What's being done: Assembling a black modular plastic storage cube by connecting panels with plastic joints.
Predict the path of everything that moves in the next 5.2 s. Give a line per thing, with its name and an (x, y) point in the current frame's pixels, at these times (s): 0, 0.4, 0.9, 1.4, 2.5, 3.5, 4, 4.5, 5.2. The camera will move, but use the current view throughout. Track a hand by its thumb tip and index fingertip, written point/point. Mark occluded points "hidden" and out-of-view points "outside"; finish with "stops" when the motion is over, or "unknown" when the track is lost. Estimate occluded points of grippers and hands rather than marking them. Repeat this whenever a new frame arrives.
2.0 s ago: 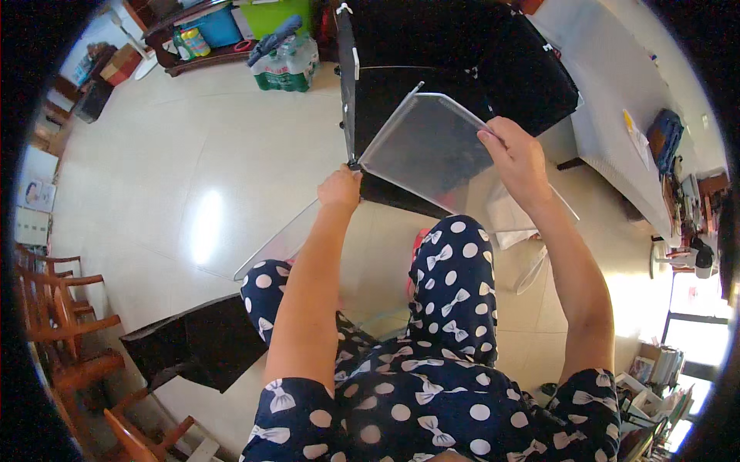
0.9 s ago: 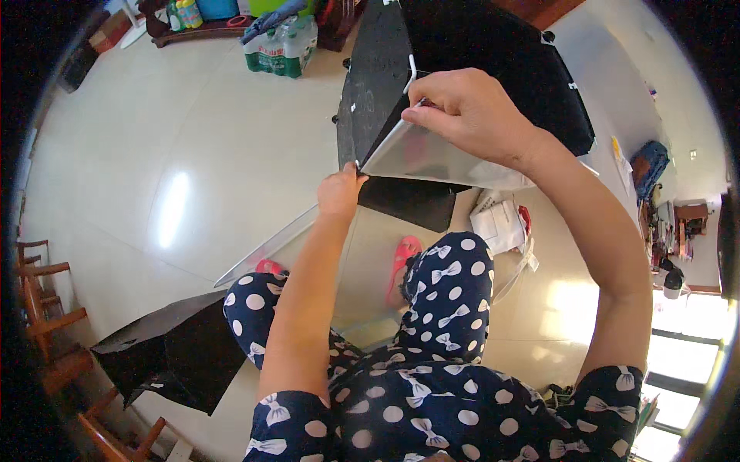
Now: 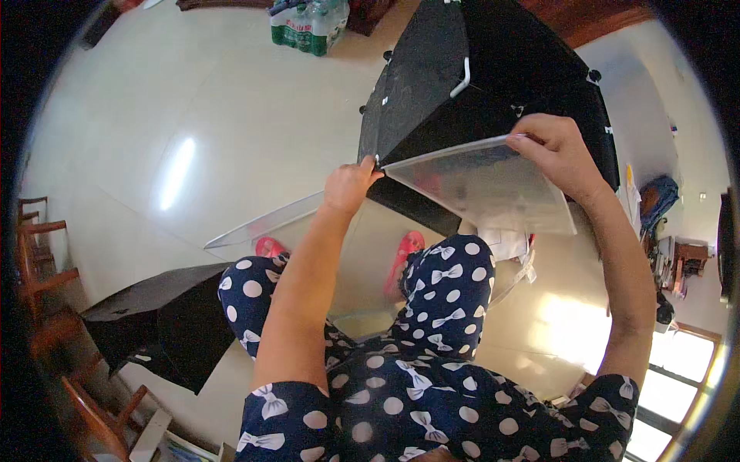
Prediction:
translucent plastic door panel: (486, 185) (466, 213) (478, 212) (536, 243) outside (98, 428) (71, 404) hidden (114, 373)
black modular storage cube: (486, 110) (488, 116) (494, 126) (486, 157) stops
left hand: (379, 174)/(368, 162) (381, 179)/(371, 166) (367, 171)/(357, 159) (354, 161)/(345, 140) (78, 336)/(70, 287) unknown
right hand: (513, 143)/(520, 144) (530, 178)/(532, 182) (552, 198)/(553, 200) (584, 250)/(583, 253) unknown

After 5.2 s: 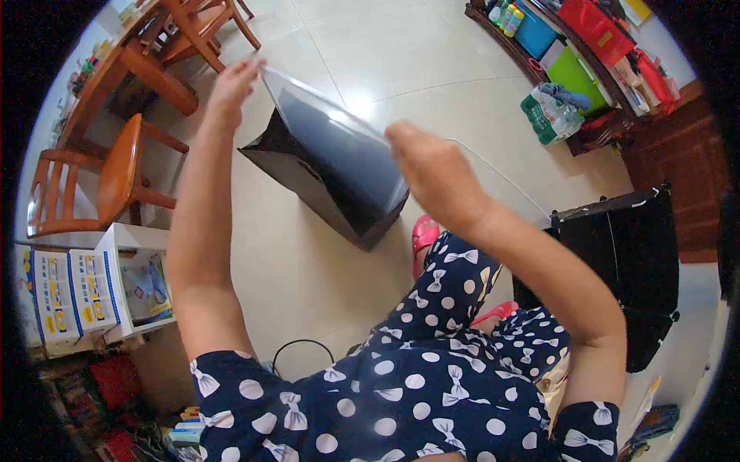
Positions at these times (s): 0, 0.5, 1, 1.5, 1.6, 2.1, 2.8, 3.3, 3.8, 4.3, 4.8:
translucent plastic door panel: (338, 141) (341, 167) (379, 141) (379, 141) (379, 141) (379, 141) (379, 141) (344, 237) (222, 329) (199, 396) (196, 382)
black shopping bag: (324, 185) (324, 185) (346, 173) (369, 153) (378, 153) (364, 159) (326, 229) (338, 256) (249, 302) (234, 372) (229, 365)
left hand: (269, 58)/(274, 61) (297, 126)/(294, 129) (302, 135)/(299, 122) (317, 147)/(310, 142) (328, 152)/(315, 151) (318, 209)/(319, 190) (352, 307)/(352, 290) (294, 235)/(297, 224) (227, 340)/(222, 344) (221, 395)/(194, 401) (209, 393)/(194, 398)
right hand: (411, 151)/(411, 144) (399, 190)/(399, 188) (499, 223)/(498, 205) (577, 277)/(577, 270) (573, 280)/(573, 273) (548, 258)/(545, 250) (380, 185)/(373, 171) (364, 196)/(354, 193) (372, 191)/(353, 174) (378, 198)/(361, 186) (420, 213)/(403, 200)

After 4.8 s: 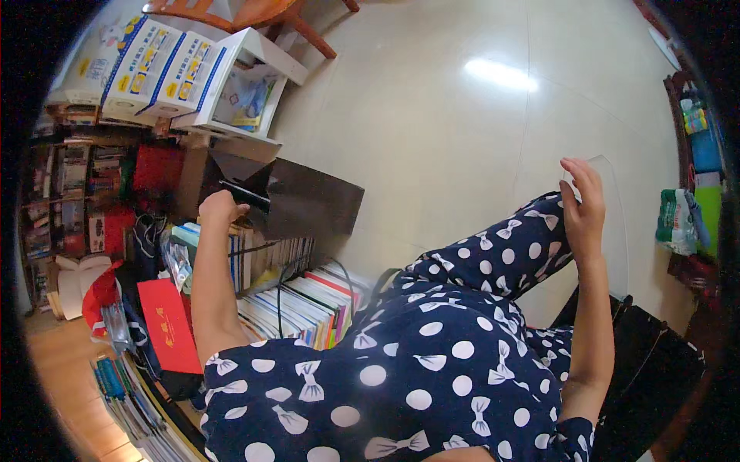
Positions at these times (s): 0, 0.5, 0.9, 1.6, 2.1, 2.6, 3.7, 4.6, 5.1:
translucent plastic door panel: (245, 192) (267, 155) (267, 155) (267, 155) (267, 155) hidden hidden hidden hidden
translucent plastic door panel: (613, 214) (613, 214) (613, 214) (613, 214) (613, 214) (613, 214) (613, 214) (613, 214) (598, 217)
black modular storage cube: (642, 370) (642, 370) (642, 370) (642, 370) (642, 370) (642, 370) (642, 370) (642, 370) (623, 382)
black shopping bag: (283, 199) (283, 176) (284, 183) (279, 179) (288, 176) (269, 168) (263, 147) (311, 118) (311, 118)
left hand: (247, 211)/(228, 209) (250, 205)/(247, 196) (246, 221)/(248, 209) (281, 201)/(276, 202) (285, 207)/(280, 214) (224, 180)/(229, 191) (218, 130)/(223, 143) (631, 248)/(643, 236) (616, 281)/(616, 275)
right hand: (569, 183)/(567, 161) (595, 223)/(597, 205) (572, 193)/(570, 174) (507, 162)/(500, 141) (473, 184)/(465, 172) (485, 185)/(480, 175) (561, 214)/(556, 200) (636, 376)/(644, 373) (620, 306)/(626, 304)

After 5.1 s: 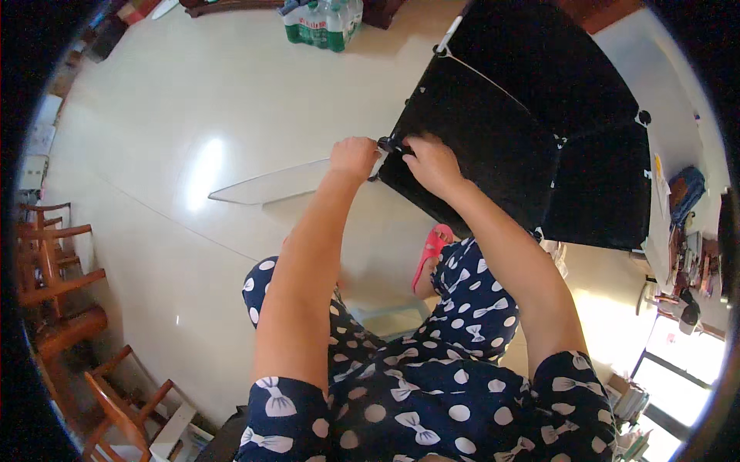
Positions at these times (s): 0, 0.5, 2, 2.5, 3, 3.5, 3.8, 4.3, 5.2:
translucent plastic door panel: (295, 185) (290, 192) (287, 205) (298, 220) (289, 238) (348, 194) (333, 202) stops
black modular storage cube: (526, 133) (525, 137) (521, 133) (527, 133) (535, 118) (533, 115) (565, 129) (547, 123) (566, 128)
round black plastic connector: (387, 144) (387, 144) hidden (396, 143) (391, 147) (424, 131) hidden hidden hidden
left hand: (377, 156)/(370, 154) (358, 159)/(359, 156) (382, 150)/(377, 143) (398, 147)/(383, 147) (400, 157)/(379, 147) (386, 138)/(377, 126) outside outside outside
right hand: (409, 157)/(409, 142) (401, 150)/(404, 136) (393, 116)/(407, 123) (397, 116)/(407, 133) (395, 121)/(411, 141) (420, 101)/(424, 120) (486, 85)/(475, 95) (546, 102)/(531, 113) (540, 82)/(531, 89)

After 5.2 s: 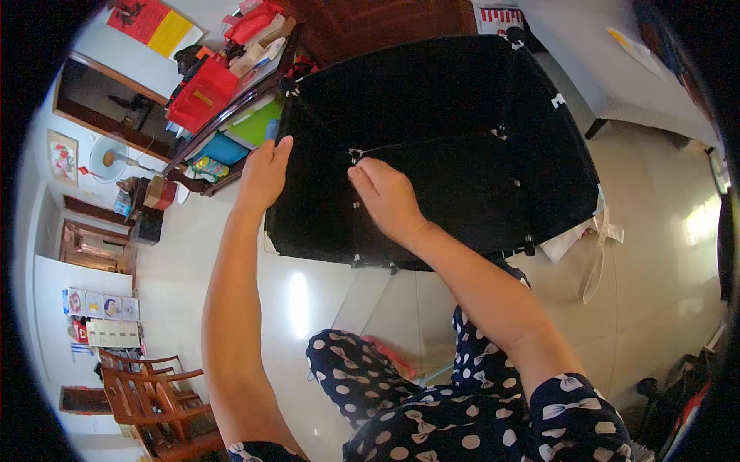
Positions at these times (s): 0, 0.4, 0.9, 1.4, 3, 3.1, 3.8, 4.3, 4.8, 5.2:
black modular storage cube: (434, 156) (411, 160) (400, 164) (389, 165) (445, 172) (447, 170) (449, 166) (446, 171) (424, 169) (399, 164)
left hand: (287, 143)/(277, 150) (283, 150)/(278, 159) (289, 113)/(286, 118) (287, 117)/(287, 121) (535, 37)/(517, 43) (536, 39)/(517, 45) (513, 40)/(506, 43) (528, 45)/(510, 46) (543, 155)/(538, 117) (525, 211)/(515, 172)
right hand: (354, 170)/(361, 176) (288, 72)/(295, 68) (270, 97)/(287, 87) (270, 91)/(283, 91) (536, 77)/(540, 70) (535, 78)/(538, 73) (532, 67)/(532, 73) (531, 82)/(535, 82) (551, 150)/(549, 103) (514, 125)/(508, 86)

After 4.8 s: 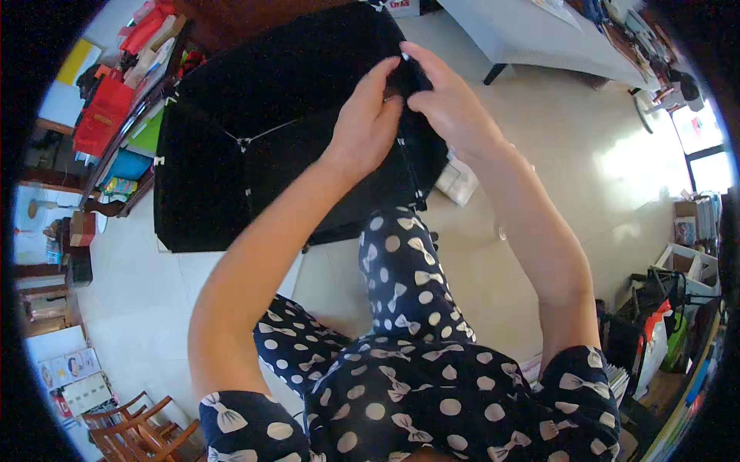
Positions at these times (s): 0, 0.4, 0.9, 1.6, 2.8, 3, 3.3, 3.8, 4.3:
black modular storage cube: (295, 139) (262, 155) (217, 200) (227, 170) (230, 173) (235, 165) (235, 160) (242, 161) (255, 163)
left hand: (399, 97)/(391, 61) (388, 155)/(373, 120) (271, 285)/(283, 238) (345, 102)/(343, 87) (334, 82)/(326, 87) (340, 75)/(328, 86) (336, 67)/(323, 74) (337, 71)/(330, 79) (346, 78)/(338, 83)
right hand: (408, 90)/(404, 45) (366, 75)/(359, 40) (349, 156)/(349, 136) (317, 31)/(342, 33) (321, 7)/(331, 31) (331, 4)/(337, 35) (312, 12)/(321, 42) (327, 3)/(324, 41) (335, 7)/(338, 41)

